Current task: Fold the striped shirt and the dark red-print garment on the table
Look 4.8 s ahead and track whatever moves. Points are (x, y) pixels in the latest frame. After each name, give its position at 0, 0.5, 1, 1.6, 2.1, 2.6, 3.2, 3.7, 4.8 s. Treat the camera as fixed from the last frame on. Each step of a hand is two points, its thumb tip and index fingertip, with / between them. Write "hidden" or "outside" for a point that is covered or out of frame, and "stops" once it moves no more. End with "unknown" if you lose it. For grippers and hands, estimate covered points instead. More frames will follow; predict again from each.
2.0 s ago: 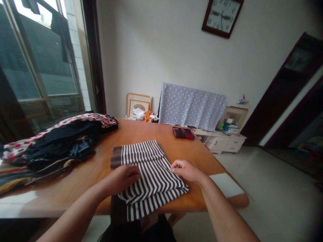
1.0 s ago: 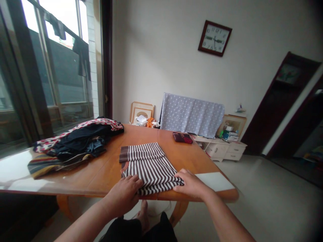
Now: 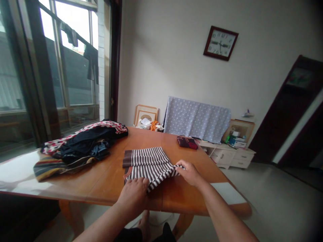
brown and white striped garment: (149, 168) (150, 163) (147, 157) (146, 160) (147, 160) (149, 159) (154, 165) (153, 172) (150, 175)
left hand: (144, 197)/(147, 189) (136, 172)/(139, 169) (138, 146)/(136, 147) (132, 145)/(130, 147) (145, 158)/(143, 151) (144, 162)/(142, 151) (140, 156)/(137, 155) (144, 165)/(140, 163) (150, 169)/(148, 160)
right hand: (177, 169)/(176, 170) (176, 166)/(173, 161) (164, 146)/(165, 144) (163, 148)/(164, 146) (155, 150)/(154, 148) (162, 149)/(163, 149) (168, 166)/(169, 161) (185, 174)/(184, 178) (155, 166)/(155, 161)

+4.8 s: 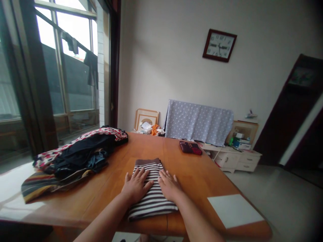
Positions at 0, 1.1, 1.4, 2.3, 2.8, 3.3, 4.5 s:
brown and white striped garment: (152, 189) (152, 188) (152, 189) (155, 169) (156, 189) stops
left hand: (152, 182)/(150, 171) (140, 178)/(137, 179) (141, 172)/(139, 173) (139, 166)/(144, 160) (137, 212)/(145, 202) (139, 179)/(135, 176) (160, 192)/(158, 176)
right hand: (158, 178)/(158, 171) (161, 178)/(162, 176) (164, 173)/(166, 172) (172, 165)/(168, 160) (181, 204)/(172, 195) (168, 176)/(169, 173) (161, 181)/(161, 172)

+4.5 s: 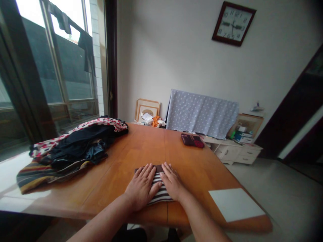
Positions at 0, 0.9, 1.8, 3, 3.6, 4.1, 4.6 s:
brown and white striped garment: (157, 183) (160, 183) (163, 182) (169, 225) (172, 197) (184, 175) (188, 161)
left hand: (160, 187)/(158, 170) (158, 201)/(166, 180) (153, 171)/(160, 170) (160, 199)/(162, 185) (159, 181)/(159, 172) (173, 163)/(171, 161) (174, 149)/(177, 149)
right hand: (161, 175)/(161, 165) (196, 178)/(186, 174) (189, 181)/(172, 185) (187, 207)/(179, 194) (200, 189)/(184, 181) (196, 176)/(192, 168) (197, 161)/(194, 157)

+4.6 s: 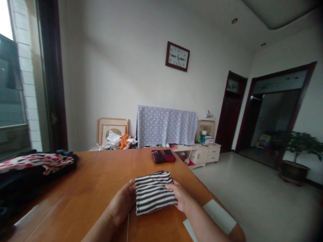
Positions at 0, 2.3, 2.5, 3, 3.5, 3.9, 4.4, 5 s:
brown and white striped garment: (154, 193) (158, 151) (143, 152) (91, 168) (85, 181) stops
dark red-print garment: (163, 156) (163, 156) (163, 156) (163, 156) (163, 156) (162, 156) (151, 160) (136, 187)
left hand: (136, 181)/(141, 179) (135, 183)/(138, 184) (134, 183)/(136, 184) (135, 187)/(135, 183) (130, 186)/(131, 184) (105, 181)/(108, 182) (113, 181)/(114, 180) (132, 182)/(132, 180)
right hand: (166, 187)/(164, 180) (162, 149)/(163, 147) (149, 149)/(149, 145) (105, 161)/(104, 159) (111, 170)/(114, 165) (148, 162)/(151, 155) (154, 168)/(152, 167) (147, 184)/(146, 187)

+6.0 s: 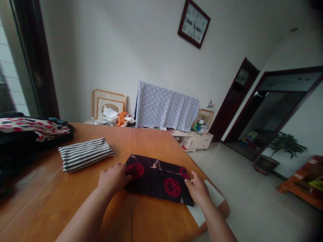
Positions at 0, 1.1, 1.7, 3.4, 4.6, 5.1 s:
brown and white striped garment: (85, 154) (85, 154) (85, 154) (62, 147) (62, 151) (62, 151)
dark red-print garment: (158, 179) (158, 178) (160, 185) (158, 176) (158, 190) (162, 190)
left hand: (131, 173)/(126, 173) (138, 174)/(136, 174) (136, 178)/(141, 169) (75, 156)/(73, 145) (145, 187)/(143, 186) (158, 180)/(154, 185)

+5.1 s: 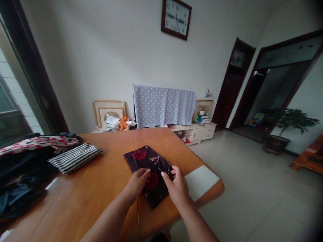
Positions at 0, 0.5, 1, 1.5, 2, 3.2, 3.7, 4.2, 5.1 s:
dark red-print garment: (151, 173) (152, 169) (129, 186) (129, 191) (126, 195) (127, 191) (125, 186) (125, 192) (131, 178)
left hand: (153, 169)/(152, 175) (147, 157)/(148, 162) (107, 173)/(108, 160) (98, 178)/(94, 176) (95, 175)/(95, 169) outside/(110, 218) (103, 229)/(113, 211) (77, 222)/(89, 203) (101, 170)/(101, 170)
right hand: (166, 174)/(172, 167) (145, 188)/(139, 186) (157, 175)/(155, 171) (156, 183)/(155, 177) (154, 173)/(153, 177) (164, 212)/(158, 204) (160, 192)/(159, 193) (160, 188)/(159, 190) (154, 158)/(153, 156)

